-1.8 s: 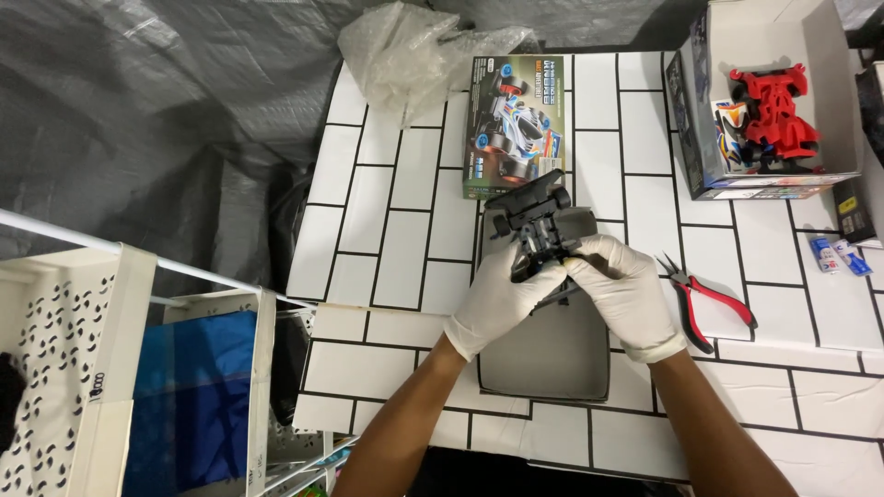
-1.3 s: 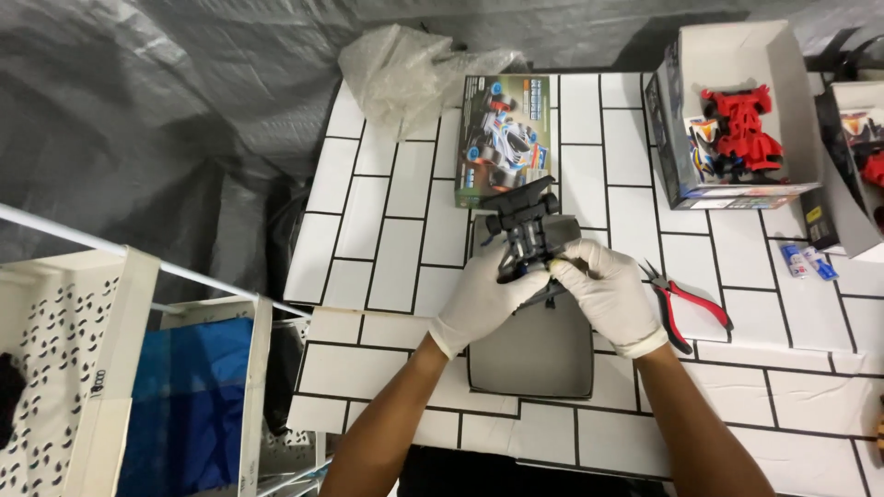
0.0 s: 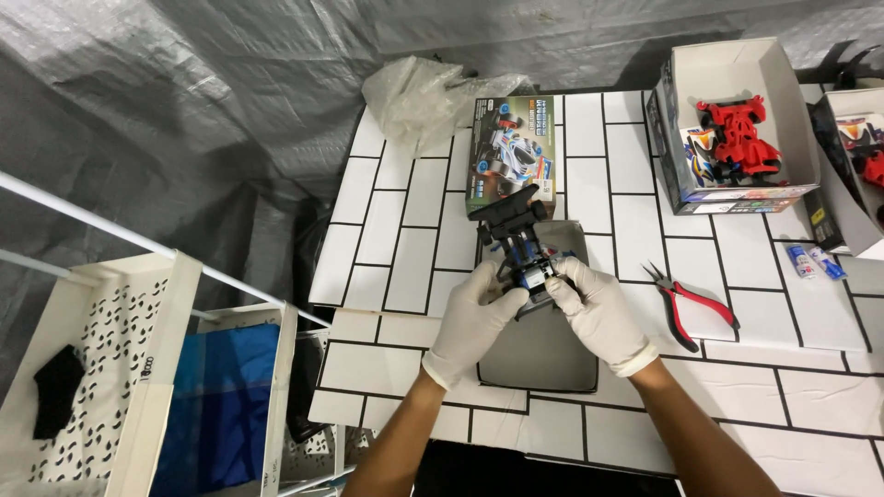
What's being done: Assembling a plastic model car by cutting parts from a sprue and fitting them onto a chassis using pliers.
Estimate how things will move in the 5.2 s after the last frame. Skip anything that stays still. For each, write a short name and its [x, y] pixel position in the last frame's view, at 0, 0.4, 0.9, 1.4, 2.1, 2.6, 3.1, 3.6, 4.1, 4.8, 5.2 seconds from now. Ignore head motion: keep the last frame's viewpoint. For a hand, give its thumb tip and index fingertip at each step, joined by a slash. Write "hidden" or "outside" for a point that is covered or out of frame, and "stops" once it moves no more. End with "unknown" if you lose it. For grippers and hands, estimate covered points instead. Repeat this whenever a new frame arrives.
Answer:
black model car chassis: [519, 248] [530, 246] [553, 236] [523, 252] [536, 285] [521, 268] [528, 297] [539, 317] stops
thin metal axle with wheel: hidden hidden [522, 287] [491, 282] hidden hidden hidden [546, 306] [534, 298] [551, 289] [555, 283]
left hand: [529, 290]/[514, 289] [532, 288]/[520, 285] [514, 288]/[528, 274] [504, 275]/[503, 256] [505, 292]/[520, 282] [530, 274]/[516, 271] [533, 299]/[518, 308] [560, 295]/[543, 299] [535, 284]/[532, 279] [546, 273]/[548, 266] [551, 266]/[549, 260]
right hand: [549, 284]/[547, 284] [555, 277]/[551, 280] [582, 260]/[578, 273] [558, 282]/[554, 284] [552, 284]/[563, 271] [547, 281]/[554, 273] [590, 263]/[578, 252] [544, 291]/[536, 270] [542, 287]/[526, 268] [550, 274]/[553, 259] [564, 268]/[567, 256]

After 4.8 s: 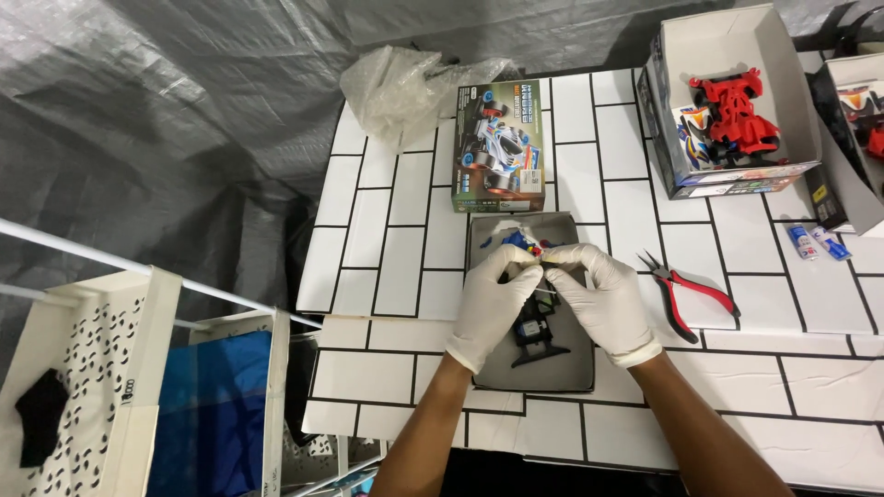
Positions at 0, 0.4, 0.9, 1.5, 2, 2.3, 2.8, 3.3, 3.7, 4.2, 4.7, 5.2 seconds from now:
thin metal axle with wheel: [541, 289] [546, 281] [545, 281] [548, 289] [544, 281] [529, 258] [531, 271] [531, 265] [530, 260] [530, 254] [526, 239] [527, 241]
left hand: [536, 272]/[537, 265] [541, 264]/[538, 258] [546, 262]/[545, 255] [546, 267]/[543, 264] [539, 258]/[541, 255] [505, 248]/[520, 241] [532, 282]/[524, 224] [516, 293]/[519, 289] [470, 282]/[492, 263] [541, 260]/[534, 251] stops
right hand: [539, 272]/[542, 257] [555, 264]/[556, 252] [554, 261]/[557, 251] [558, 264]/[560, 258] [561, 252]/[552, 245] [568, 258]/[549, 228] [556, 269]/[570, 282] [573, 266]/[557, 265] [559, 245]/[553, 242] [538, 267]/[543, 259] [550, 260]/[541, 250] [545, 262]/[545, 257]

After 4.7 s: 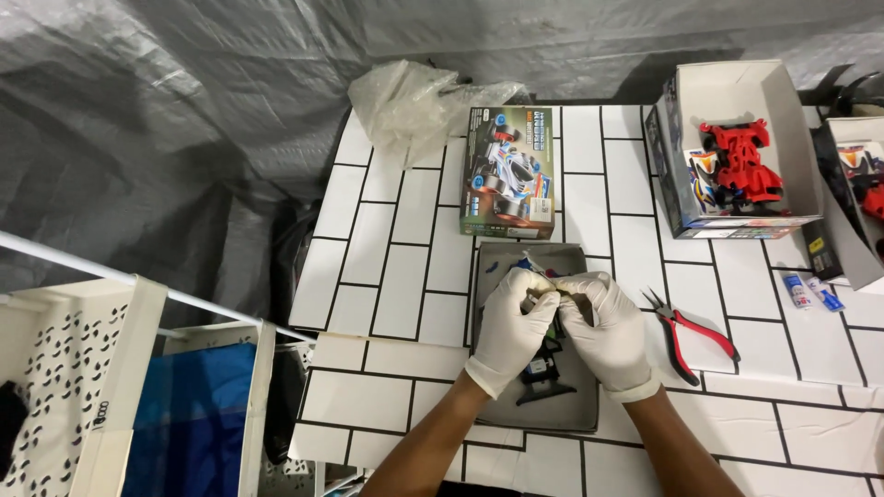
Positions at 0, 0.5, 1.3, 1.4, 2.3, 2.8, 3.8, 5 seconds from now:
black model car chassis: [540, 362] [540, 362] [540, 362] [540, 362] [540, 362] [562, 372] [556, 362] [527, 371]
left hand: [551, 289]/[548, 287] [553, 291]/[549, 289] [555, 295]/[550, 295] [555, 296]/[550, 296] [541, 289]/[535, 286] [517, 318]/[494, 320] [536, 326]/[533, 320] [518, 330]/[519, 326]
right hand: [564, 295]/[556, 285] [557, 296]/[558, 291] [563, 298]/[569, 296] [564, 300]/[570, 297] [585, 290]/[564, 279] [549, 315]/[552, 307] [546, 311]/[545, 300] [589, 310]/[558, 310]

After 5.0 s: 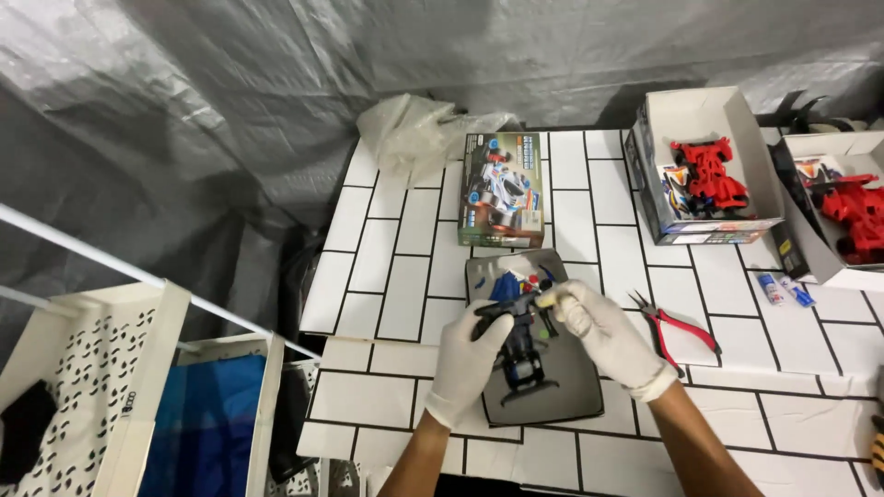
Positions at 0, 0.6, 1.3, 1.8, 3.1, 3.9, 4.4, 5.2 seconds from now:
black model car chassis: [517, 345] [535, 343] [532, 363] stops
thin metal axle with wheel: hidden hidden [526, 282] [523, 288] [528, 296] [521, 310] [522, 301] [445, 309]
left hand: [511, 317]/[512, 314] [450, 302]/[463, 297] [540, 305]/[530, 303] [536, 299]/[532, 289] [541, 303]/[534, 296] [512, 293]/[520, 278] [532, 304]/[526, 295] [459, 311]/[457, 300]
right hand: [574, 298]/[548, 301] [527, 318]/[535, 307] [531, 295]/[532, 276] [532, 298]/[534, 286] [548, 294]/[545, 291] [535, 295]/[533, 293] [540, 300]/[535, 321] [548, 297]/[549, 290]

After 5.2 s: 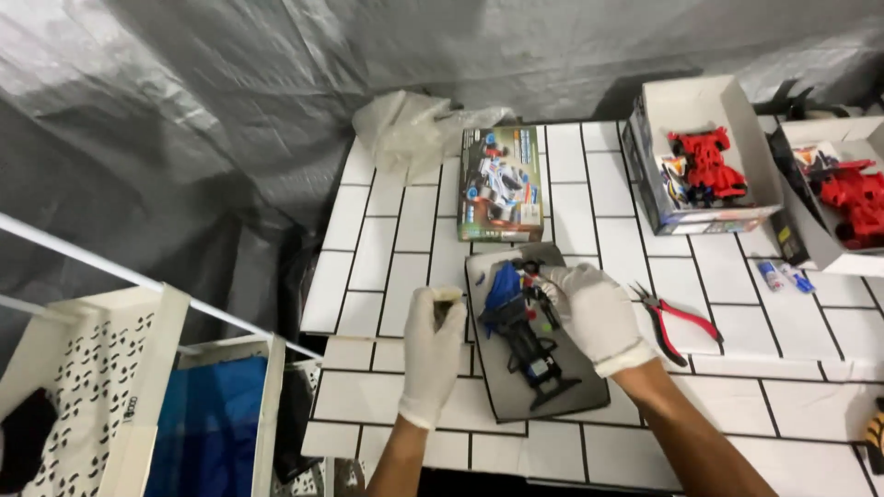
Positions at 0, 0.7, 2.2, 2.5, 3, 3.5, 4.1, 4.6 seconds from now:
black model car chassis: [529, 353] [529, 353] [529, 353] [529, 353] [529, 353] [526, 347] [525, 307] [501, 274]
thin metal axle with wheel: [445, 304] [520, 283] [524, 288] [524, 290] hidden hidden hidden hidden
left hand: [459, 305]/[457, 295] [529, 281]/[520, 276] [528, 292]/[522, 288] [534, 296]/[528, 291] [494, 287]/[482, 289] [493, 301]/[486, 305] [525, 306]/[521, 298] [508, 289]/[503, 282]
right hand: [547, 289]/[547, 282] [531, 287]/[530, 278] [532, 291]/[538, 290] [538, 291]/[541, 291] [554, 287]/[528, 271] [522, 320]/[521, 301] [535, 286]/[535, 276] [517, 296]/[533, 268]

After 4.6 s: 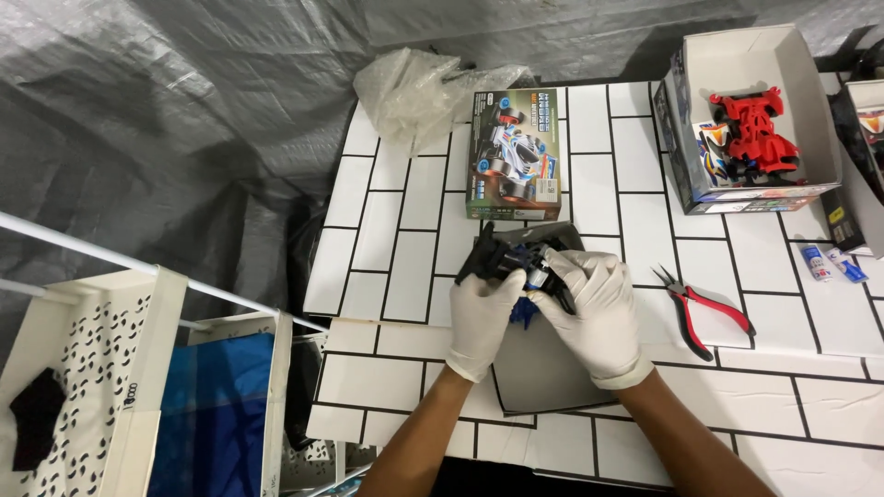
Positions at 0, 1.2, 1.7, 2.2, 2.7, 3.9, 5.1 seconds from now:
black model car chassis: [514, 265] [523, 290] [498, 275] [511, 273] [513, 263] [513, 280] [512, 282]
left hand: [522, 278]/[516, 271] [524, 285]/[503, 293] [490, 268]/[485, 255] [511, 263]/[511, 251] [514, 265]/[509, 250] [505, 270]/[504, 267] [504, 271]/[501, 264]
right hand: [531, 287]/[549, 257] [559, 274]/[560, 252] [552, 298]/[517, 287] [554, 307]/[521, 285] [555, 312]/[522, 276] [525, 298]/[544, 308] [524, 304]/[538, 307]

